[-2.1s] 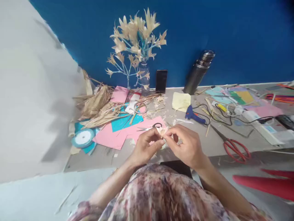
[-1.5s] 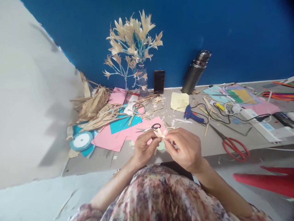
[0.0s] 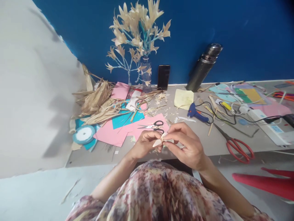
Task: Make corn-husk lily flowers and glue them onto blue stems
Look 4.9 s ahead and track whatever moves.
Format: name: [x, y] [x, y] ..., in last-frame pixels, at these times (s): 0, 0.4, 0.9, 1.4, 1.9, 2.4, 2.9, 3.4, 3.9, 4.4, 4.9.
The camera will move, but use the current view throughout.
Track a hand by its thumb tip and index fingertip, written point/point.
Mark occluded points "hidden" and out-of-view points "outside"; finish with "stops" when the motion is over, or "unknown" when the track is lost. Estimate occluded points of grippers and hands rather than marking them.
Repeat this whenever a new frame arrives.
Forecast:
small corn-husk lily flower: [160, 141] [161, 141] [167, 142] [164, 145] [166, 136] [169, 136] [168, 137] [168, 137] [166, 136] [166, 137] [168, 140]
left hand: [163, 142]/[162, 145] [162, 141]/[164, 144] [167, 145]/[168, 146] [166, 146]/[164, 148] [164, 136]/[162, 138] [169, 141]/[166, 140] [169, 141]/[165, 141] [170, 145]/[166, 144] [170, 141]/[167, 141] [167, 139]/[167, 144] [171, 142]/[169, 145]
right hand: [167, 141]/[163, 139] [167, 142]/[164, 142] [172, 143]/[168, 143] [172, 144]/[166, 146] [169, 142]/[169, 142] [174, 139]/[170, 139] [171, 139]/[170, 141] [172, 140]/[172, 144] [173, 141]/[171, 143] [174, 141]/[169, 142] [174, 141]/[173, 143]

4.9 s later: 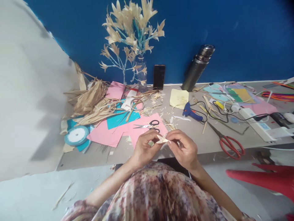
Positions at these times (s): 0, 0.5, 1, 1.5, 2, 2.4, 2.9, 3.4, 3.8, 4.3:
left hand: [165, 141]/[164, 144] [165, 143]/[160, 144] [161, 138]/[159, 140] [164, 139]/[161, 142] [167, 140]/[163, 140] [169, 139]/[167, 139] [161, 136]/[161, 140] [163, 136]/[164, 139] [164, 138]/[165, 142] [159, 134]/[158, 135]
right hand: [169, 140]/[168, 142] [173, 137]/[173, 138] [168, 136]/[168, 137] [166, 135]/[165, 137] [168, 135]/[168, 137] [169, 134]/[169, 137] [172, 139]/[170, 138] [168, 143]/[167, 139] [168, 140]/[165, 139] [168, 139]/[164, 137]

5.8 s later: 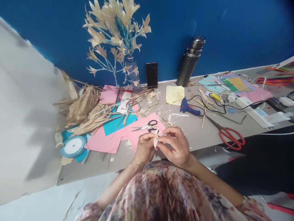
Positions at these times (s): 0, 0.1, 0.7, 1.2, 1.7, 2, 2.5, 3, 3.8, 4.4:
small corn-husk lily flower: [157, 138] [157, 139] [159, 139] [158, 139] [150, 138] [150, 138] [152, 130] [162, 123] [164, 106] [167, 97]
left hand: [158, 139]/[156, 138] [159, 139]/[157, 138] [159, 141]/[160, 140] [160, 139]/[159, 140] [154, 140]/[155, 141] [154, 143]/[153, 144] [155, 132]/[155, 135] [162, 122]/[160, 127] [167, 106]/[161, 111] [168, 92]/[166, 92]
right hand: [160, 141]/[159, 141] [161, 140]/[158, 141] [164, 140]/[160, 141] [163, 141]/[159, 142] [165, 141]/[162, 142] [171, 138]/[169, 140] [179, 128]/[178, 130] [169, 124]/[166, 125] [180, 113]/[177, 114] [188, 110]/[188, 107]

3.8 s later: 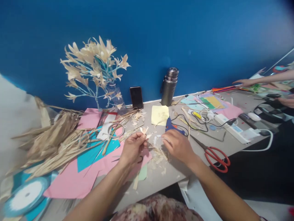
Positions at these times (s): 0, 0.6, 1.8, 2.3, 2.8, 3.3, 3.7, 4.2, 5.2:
small corn-husk lily flower: [145, 133] [153, 118] [164, 117] [165, 117] [165, 117] [165, 120] [161, 124] [159, 128] [157, 136]
blue hot glue gun: [173, 127] [172, 126] [188, 129] [190, 132] [179, 129] [172, 127] hidden hidden [164, 132]
left hand: [148, 134]/[144, 138] [154, 113]/[152, 113] [167, 116]/[158, 118] [168, 117]/[159, 120] [167, 117]/[159, 120] [167, 121]/[159, 125] [162, 125]/[158, 128] [160, 130]/[158, 132] [159, 142]/[158, 145]
right hand: [164, 138]/[161, 139] [174, 131]/[174, 128] [188, 138]/[179, 137] [188, 142]/[181, 141] unknown

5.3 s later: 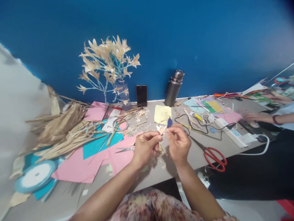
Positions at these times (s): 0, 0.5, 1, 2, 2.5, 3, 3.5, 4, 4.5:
small corn-husk lily flower: [161, 130] [162, 130] [162, 130] [161, 132] [156, 139] [158, 145] stops
left hand: [163, 135]/[161, 139] [163, 133]/[160, 140] [164, 135]/[162, 141] [161, 135]/[160, 138] [159, 142]/[157, 142] [160, 146]/[160, 145] [160, 146]/[159, 148] [160, 147]/[160, 150] [159, 146]/[159, 147]
right hand: [166, 131]/[166, 132] [168, 132]/[168, 133] [168, 132]/[167, 134] [165, 134]/[164, 135] [168, 139]/[167, 141] [160, 147]/[163, 149] [159, 148]/[163, 151] [159, 148]/[164, 149] [157, 146]/[162, 148]

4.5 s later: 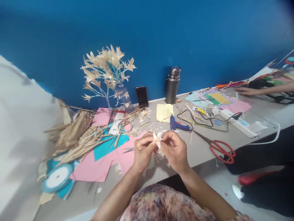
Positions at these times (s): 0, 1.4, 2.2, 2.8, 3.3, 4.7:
small corn-husk lily flower: [158, 139] [159, 153] [158, 145] [153, 147] [154, 148] [158, 144]
left hand: [160, 142]/[160, 142] [162, 152]/[161, 152] [157, 148]/[157, 145] [157, 151]/[155, 147] [158, 152]/[155, 149] [156, 146]/[155, 145]
right hand: [158, 142]/[163, 143] [159, 153]/[157, 150] [159, 147]/[160, 147] [159, 148]/[158, 138] [159, 147]/[158, 139] [156, 148]/[156, 137]

